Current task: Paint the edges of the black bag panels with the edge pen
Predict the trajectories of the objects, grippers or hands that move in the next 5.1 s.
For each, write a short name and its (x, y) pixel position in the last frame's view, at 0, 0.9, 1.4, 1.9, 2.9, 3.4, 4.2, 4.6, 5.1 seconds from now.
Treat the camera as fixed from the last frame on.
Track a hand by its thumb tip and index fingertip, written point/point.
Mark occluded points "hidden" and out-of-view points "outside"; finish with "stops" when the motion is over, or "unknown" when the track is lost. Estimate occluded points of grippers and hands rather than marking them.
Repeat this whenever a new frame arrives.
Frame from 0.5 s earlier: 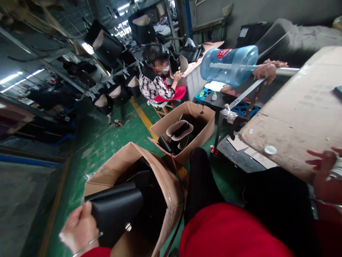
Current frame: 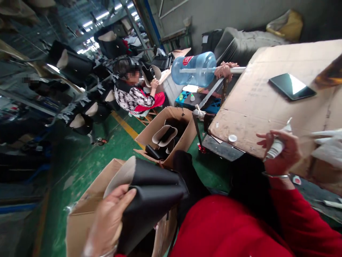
white edge pen: (278, 145) (204, 173) (210, 155) (213, 152) (209, 151) (215, 148) (240, 153) (286, 142) (265, 137)
black bag panel with beige lining: (147, 196) (179, 180) (184, 172) (180, 187) (189, 192) (188, 191) (204, 187) (207, 183) (212, 183)
left hand: (133, 192)/(132, 191) (201, 181)/(203, 176) (174, 161)/(176, 143) (194, 167)/(200, 157) (201, 154)/(201, 148) (204, 155)/(202, 155) (206, 151)/(205, 151) (218, 148)/(216, 149) (224, 152)/(221, 153)
right hand: (265, 136)/(270, 133) (204, 176)/(200, 167) (203, 154)/(202, 152) (204, 151)/(203, 150) (200, 152)/(202, 146) (204, 151)/(208, 144) (227, 148)/(226, 137) (265, 135)/(262, 134) (249, 135)/(249, 138)

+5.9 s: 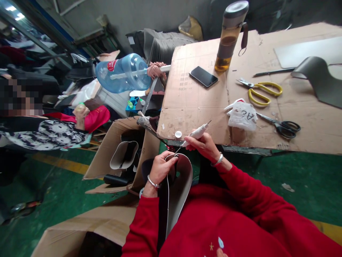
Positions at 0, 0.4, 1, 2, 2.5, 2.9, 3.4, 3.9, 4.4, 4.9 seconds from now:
white edge pen: (197, 133) (192, 136) (188, 135) (199, 127) (208, 123) (193, 133) (188, 136) (191, 146) (202, 152) (209, 129)
black bag panel with beige lining: (175, 193) (175, 193) (177, 195) (171, 193) (171, 194) (171, 195) (171, 197) (169, 197) stops
left hand: (178, 158)/(177, 158) (178, 159)/(177, 159) (178, 159)/(179, 160) (172, 154)/(171, 153) (171, 155)/(171, 155) (172, 156)/(172, 156) (172, 158)/(171, 157) (168, 157)/(165, 154) stops
right hand: (186, 138)/(187, 144) (180, 142)/(183, 149) (178, 143)/(183, 151) (188, 131)/(190, 133) (194, 124)/(194, 129) (181, 139)/(183, 145) (177, 143)/(180, 148) (179, 154)/(178, 152) (184, 157)/(179, 149) (197, 127)/(196, 121)

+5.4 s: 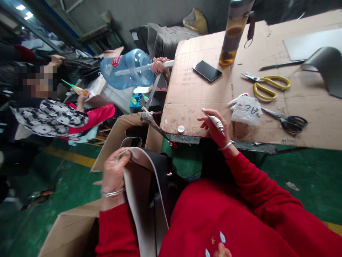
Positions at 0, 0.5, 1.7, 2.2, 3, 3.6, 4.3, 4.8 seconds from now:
white edge pen: (215, 121) (202, 136) (157, 162) (159, 164) (161, 170) (158, 160) (159, 154) (167, 162)
black bag panel with beige lining: (149, 198) (120, 199) (122, 216) (126, 228) (145, 219) (145, 212) (153, 200) (160, 207)
left hand: (135, 152)/(130, 150) (73, 198)/(65, 202) outside (74, 251)/(64, 241) (129, 190)/(132, 188) (132, 188)/(134, 185) (133, 179)/(133, 177) (138, 194)/(137, 190)
right hand: (204, 118)/(203, 112) (191, 137)/(191, 132) (163, 168)/(151, 169) (163, 165)/(154, 169) (153, 190)/(155, 173) (152, 174)/(156, 163) (155, 165)/(156, 154) (166, 170)/(163, 166)

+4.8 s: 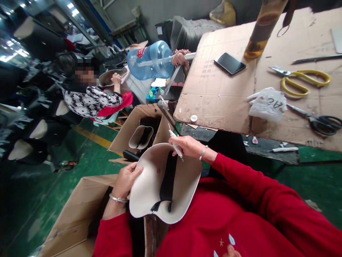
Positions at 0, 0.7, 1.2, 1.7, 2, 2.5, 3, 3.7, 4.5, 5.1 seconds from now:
white edge pen: (176, 145) (179, 156) (179, 151) (180, 144) (179, 143) (191, 137) (224, 110) (217, 112) (219, 117) (208, 124)
black bag panel with beige lining: (165, 183) (165, 190) (164, 198) (173, 186) (174, 186) (181, 182) (186, 168) (188, 168) (184, 174) (184, 176)
left hand: (147, 168)/(146, 166) (141, 179)/(141, 174) (131, 176)/(145, 170) (159, 150)/(169, 144) (172, 154)/(170, 146) (177, 144)/(176, 143) (187, 137)/(185, 138) (189, 137)/(187, 137) (189, 141)/(188, 140) (188, 141)/(188, 141)
right hand: (174, 153)/(172, 148) (177, 160)/(173, 158) (166, 157)/(171, 153) (170, 147)/(173, 144) (169, 146)/(173, 143) (184, 138)/(181, 132) (209, 109)/(209, 113) (203, 114)/(204, 116) (205, 118)/(205, 123) (197, 126)/(197, 131)

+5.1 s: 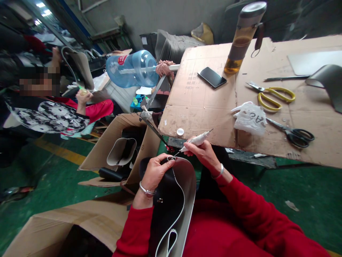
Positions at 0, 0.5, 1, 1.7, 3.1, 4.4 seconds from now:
white edge pen: (196, 141) (196, 140) (207, 133) (204, 135) (190, 143) (223, 126)
left hand: (176, 161)/(176, 160) (175, 161)/(176, 161) (173, 160)/(173, 160) (168, 157)/(167, 157) (169, 158)/(168, 159) (175, 156)/(174, 153)
right hand: (184, 144)/(185, 148) (184, 144)/(185, 149) (193, 135)/(192, 139) (190, 136)/(191, 133) (179, 146)/(179, 150) (208, 124)/(207, 120)

